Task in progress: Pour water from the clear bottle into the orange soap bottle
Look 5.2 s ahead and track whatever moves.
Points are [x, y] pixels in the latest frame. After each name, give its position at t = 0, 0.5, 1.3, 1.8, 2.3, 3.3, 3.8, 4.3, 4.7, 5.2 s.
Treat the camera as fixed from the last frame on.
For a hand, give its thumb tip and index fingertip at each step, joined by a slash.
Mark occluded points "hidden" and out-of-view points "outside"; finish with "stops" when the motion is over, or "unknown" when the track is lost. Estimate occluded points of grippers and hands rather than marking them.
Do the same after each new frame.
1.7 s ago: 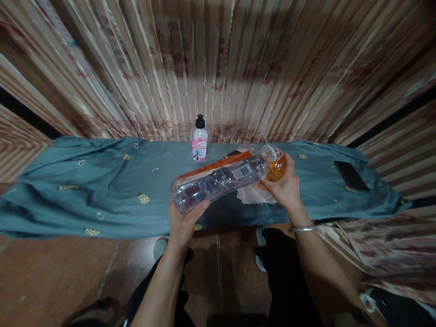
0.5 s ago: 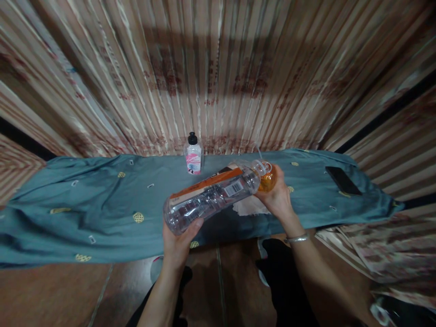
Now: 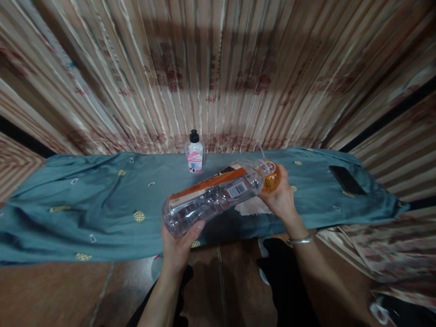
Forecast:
left hand: [202, 218]/[181, 195] [203, 218]/[182, 198] [203, 217]/[182, 199] [203, 218]/[180, 199] [202, 218]/[178, 200] [202, 217]/[180, 204] [202, 218]/[178, 198] stops

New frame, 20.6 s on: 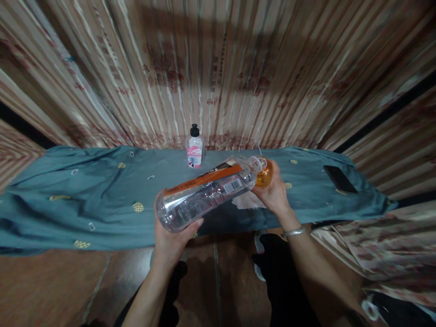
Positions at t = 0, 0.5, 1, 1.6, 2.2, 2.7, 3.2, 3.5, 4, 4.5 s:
large clear bottle with orange label: [207, 193] [210, 193] [214, 194] [218, 194] [217, 195] [210, 197] [211, 198] [210, 197] [208, 198] [206, 198]
left hand: [202, 215]/[176, 196] [205, 215]/[174, 191] [205, 217]/[173, 191] [206, 218]/[173, 192] [204, 218]/[171, 193] [204, 218]/[170, 192] [203, 220]/[169, 192] [202, 218]/[167, 192] stops

